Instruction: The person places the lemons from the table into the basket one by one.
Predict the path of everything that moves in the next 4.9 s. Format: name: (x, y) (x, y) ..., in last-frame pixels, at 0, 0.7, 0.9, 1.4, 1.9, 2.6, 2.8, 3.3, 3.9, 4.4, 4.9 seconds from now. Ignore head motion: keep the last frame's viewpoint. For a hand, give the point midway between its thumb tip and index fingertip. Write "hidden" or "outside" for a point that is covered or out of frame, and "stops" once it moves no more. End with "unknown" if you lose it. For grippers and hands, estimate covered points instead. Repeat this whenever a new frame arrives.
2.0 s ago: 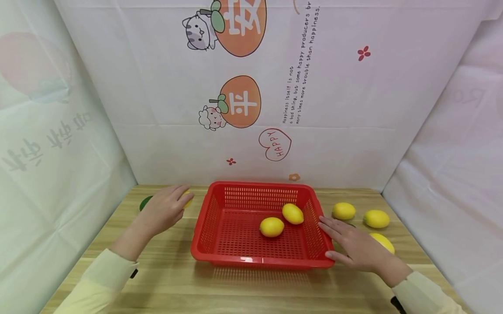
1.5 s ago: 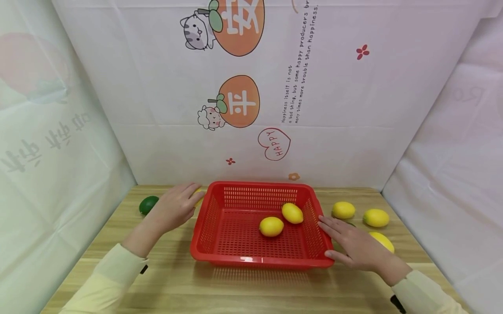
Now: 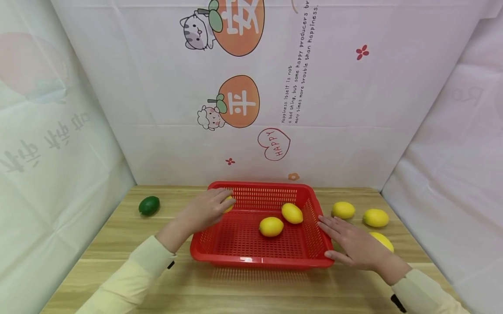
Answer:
yellow lemon: (226, 204) (235, 208) (236, 210) (236, 213) (234, 217) (231, 219) (231, 220) (269, 213) stops
left hand: (236, 207) (244, 211) (245, 213) (245, 217) (244, 219) (241, 222) (240, 222) (240, 220) (238, 218) (233, 211) (224, 203)

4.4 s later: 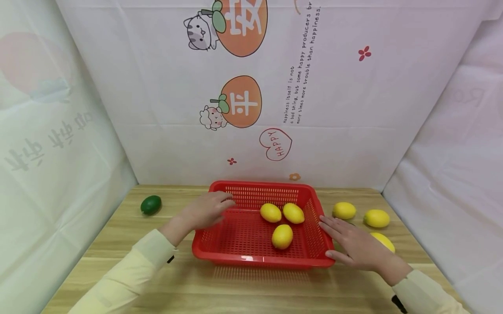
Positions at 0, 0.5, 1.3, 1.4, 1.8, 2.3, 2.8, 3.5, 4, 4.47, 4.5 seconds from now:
left hand: (235, 210) (226, 202) (192, 195) (188, 195) (176, 196) (166, 199) (162, 200) (161, 202) stops

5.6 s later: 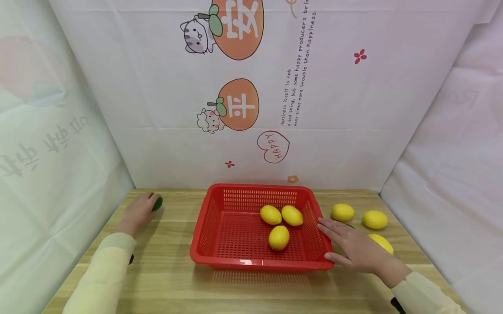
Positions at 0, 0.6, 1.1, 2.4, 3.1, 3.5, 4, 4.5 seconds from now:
dark green lime: (156, 203) (161, 199) (165, 197) (195, 187) (218, 196) (230, 203) (240, 209) (245, 215)
left hand: (162, 204) (166, 200) (171, 197) (202, 189) (225, 200) (236, 207) (245, 213) (252, 219)

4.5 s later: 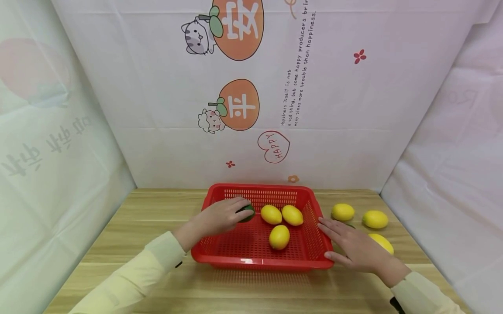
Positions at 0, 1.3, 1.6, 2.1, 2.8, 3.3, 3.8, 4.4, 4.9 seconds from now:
dark green lime: (244, 213) (248, 225) (247, 227) (250, 232) stops
left hand: (252, 218) (255, 231) (254, 233) (251, 230) (248, 227) (237, 218) (223, 216) (214, 227) (209, 236)

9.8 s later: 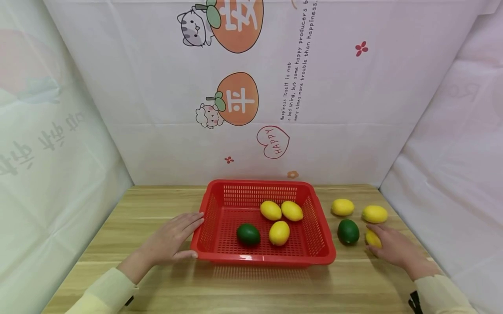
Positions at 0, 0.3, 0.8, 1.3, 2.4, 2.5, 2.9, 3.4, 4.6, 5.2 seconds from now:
yellow lemon: (374, 238) (374, 238) (375, 239) (376, 240) (367, 222) (366, 220) (358, 214) (346, 209) (311, 220) (299, 228)

